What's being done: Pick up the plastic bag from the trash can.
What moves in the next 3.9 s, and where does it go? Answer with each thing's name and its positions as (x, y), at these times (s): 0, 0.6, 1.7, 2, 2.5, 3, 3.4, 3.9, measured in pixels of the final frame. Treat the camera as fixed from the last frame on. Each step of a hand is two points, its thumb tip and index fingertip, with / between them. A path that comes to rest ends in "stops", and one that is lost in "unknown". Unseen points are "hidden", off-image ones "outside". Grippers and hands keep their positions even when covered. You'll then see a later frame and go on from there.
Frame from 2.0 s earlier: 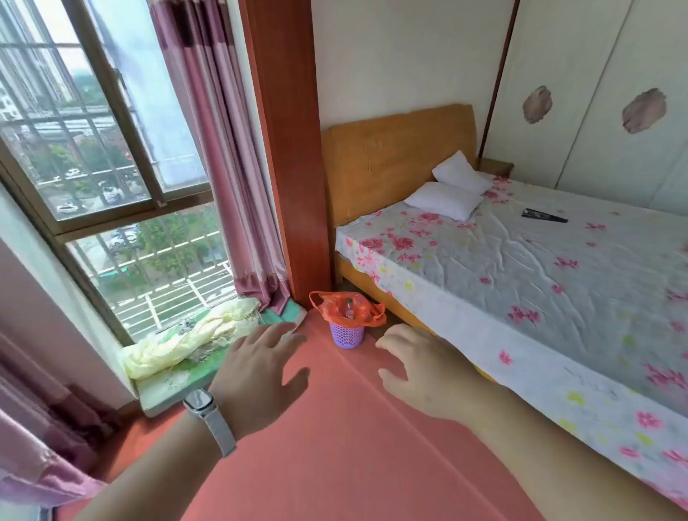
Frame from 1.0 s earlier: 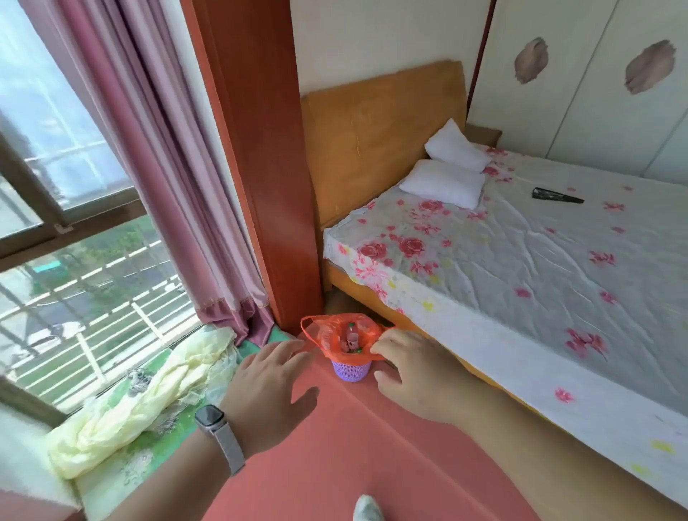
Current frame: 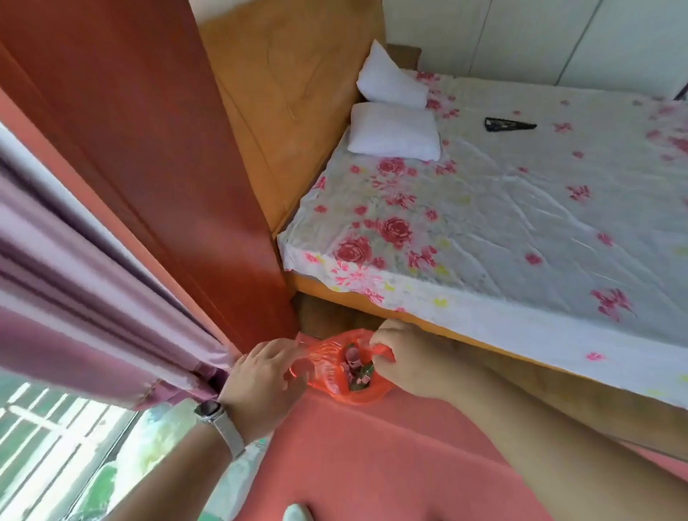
orange plastic trash bag: (344, 367) (344, 367) (357, 368) (362, 361) (365, 360) (365, 363) (368, 358) (377, 336)
left hand: (305, 374)/(306, 359) (325, 342)/(325, 343) (325, 357)/(324, 356) (355, 353)/(353, 358) (368, 364)/(364, 371) (353, 356)/(355, 360) (355, 345)/(360, 348) (366, 318)/(370, 323)
right hand: (372, 352)/(367, 344) (363, 329)/(363, 325) (394, 362)/(393, 359) (363, 358)/(364, 360) (356, 382)/(355, 383) (384, 380)/(385, 371) (376, 381)/(378, 365) (396, 358)/(394, 349)

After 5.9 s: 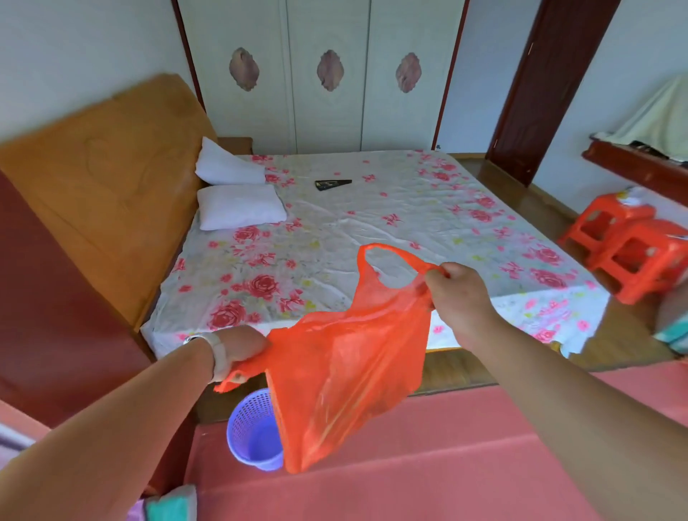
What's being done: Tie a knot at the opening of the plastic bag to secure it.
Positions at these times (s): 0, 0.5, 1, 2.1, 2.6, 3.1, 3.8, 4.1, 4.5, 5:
orange plastic trash bag: (346, 371) (401, 407) (454, 404) (514, 387) (508, 402) (456, 351) (441, 391) (459, 375) (465, 348) (448, 376)
right hand: (431, 279)/(422, 291) (431, 296)/(442, 329) (488, 299)/(481, 311) (514, 193)/(516, 215) (489, 244)/(503, 261) (488, 265)/(493, 276) (435, 302)/(437, 312) (449, 266)/(450, 284) (467, 159)/(466, 178) (412, 231)/(422, 242)

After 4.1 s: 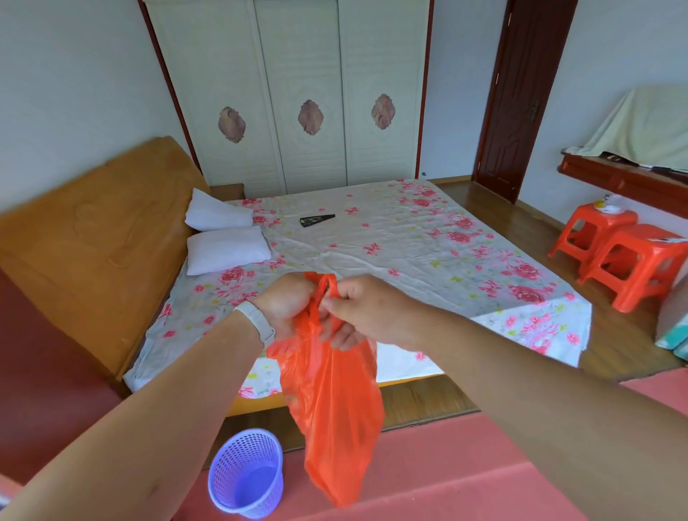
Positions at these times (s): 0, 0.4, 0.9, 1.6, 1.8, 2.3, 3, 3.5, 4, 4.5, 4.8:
orange plastic trash bag: (333, 400) (331, 374) (319, 402) (339, 368) (340, 367) (322, 390) (344, 375) (336, 374) (328, 379) (344, 394) (358, 394)
left hand: (327, 306)/(333, 302) (317, 300)/(352, 291) (308, 297)/(329, 299) (316, 257)/(313, 278) (321, 257)/(323, 282) (319, 260)/(317, 286) (326, 269)/(330, 282) (322, 259)/(333, 271) (323, 281)/(339, 288) (309, 297)/(312, 306) (300, 282)/(307, 278)
right hand: (322, 301)/(320, 317) (324, 209)/(324, 225) (300, 271)/(302, 281) (321, 272)/(310, 281) (317, 281)/(314, 296) (315, 281)/(319, 285) (353, 275)/(338, 271) (328, 270)/(324, 269) (340, 263)/(337, 267) (356, 281)/(349, 280) (368, 277)/(367, 274)

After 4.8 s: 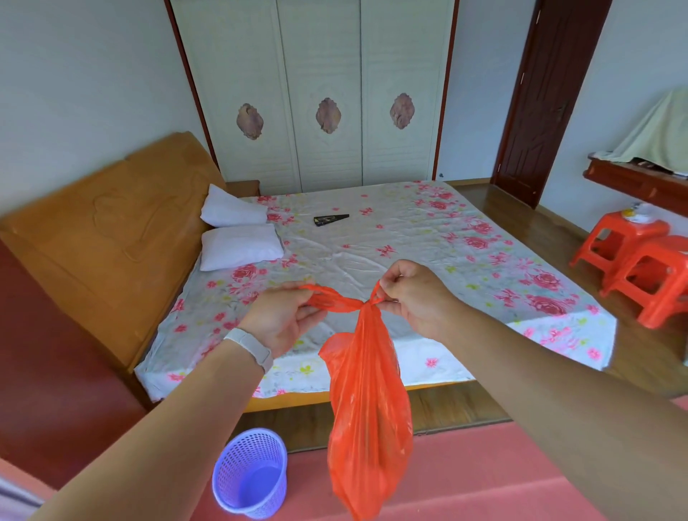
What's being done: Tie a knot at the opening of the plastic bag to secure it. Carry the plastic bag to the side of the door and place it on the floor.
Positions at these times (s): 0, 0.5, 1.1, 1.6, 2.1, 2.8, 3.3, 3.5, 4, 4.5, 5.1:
orange plastic trash bag: (368, 414) (382, 380) (397, 391) (392, 396) (392, 436) (390, 466) (371, 456) (388, 439) (542, 394) (671, 361) outside
left hand: (311, 291)/(318, 287) (320, 267)/(326, 285) (287, 304)/(281, 310) (254, 330)/(246, 338) (277, 317)/(280, 323) (389, 295)/(400, 311) (405, 312)/(391, 328) (431, 296)/(434, 314) (585, 198)/(599, 207) outside outside
right hand: (383, 288)/(383, 286) (406, 278)/(398, 273) (488, 276)/(494, 286) (516, 301)/(522, 311) (462, 287)/(467, 295) (406, 304)/(388, 295) (408, 331)/(402, 325) (425, 335)/(419, 329) (527, 337)/(522, 335) (650, 341)/(660, 338) outside

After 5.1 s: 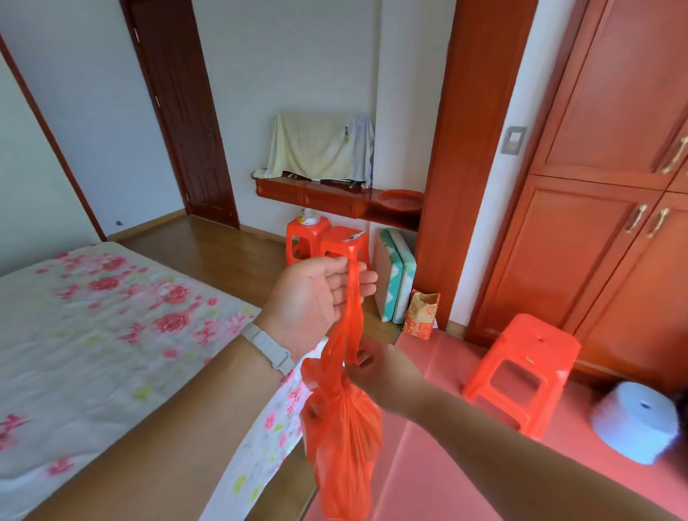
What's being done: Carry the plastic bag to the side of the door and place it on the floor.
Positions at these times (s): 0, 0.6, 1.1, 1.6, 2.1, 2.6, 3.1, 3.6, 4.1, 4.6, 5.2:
orange plastic trash bag: (344, 440) (393, 281) (405, 227) (361, 190) (347, 177) (327, 163) (272, 157) (230, 152) (208, 146) (173, 143) (151, 137)
left hand: (342, 261)/(367, 269) (363, 186)/(374, 192) (376, 161)/(382, 167) (362, 145)/(364, 146) (333, 137)/(335, 138) (304, 132)/(306, 133) (259, 127)/(262, 127) (217, 120)/(222, 121) (187, 119)/(191, 122) (161, 118)/(165, 120) (147, 114)/(153, 116)
right hand: (348, 368)/(342, 362) (382, 252)/(383, 260) (385, 197)/(388, 203) (364, 169)/(365, 176) (338, 158)/(338, 162) (311, 150)/(314, 149) (266, 145)/(266, 143) (225, 140)/(224, 140) (196, 137)/(195, 137) (169, 136)/(168, 136) (153, 131)/(152, 131)

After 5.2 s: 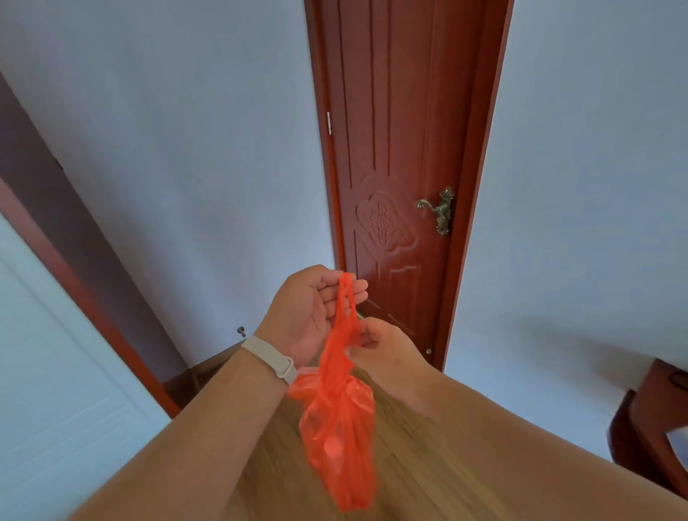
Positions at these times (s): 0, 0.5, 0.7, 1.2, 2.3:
orange plastic trash bag: (339, 430) (381, 319) (395, 292) (416, 273) (441, 319)
left hand: (339, 278)/(360, 280) (364, 225)/(374, 231) (385, 214)/(394, 221) (418, 215)/(427, 222) (445, 309)/(450, 310)
right hand: (347, 350)/(343, 345) (365, 283)/(361, 275) (384, 269)/(383, 264) (415, 255)/(416, 254) (443, 324)/(444, 322)

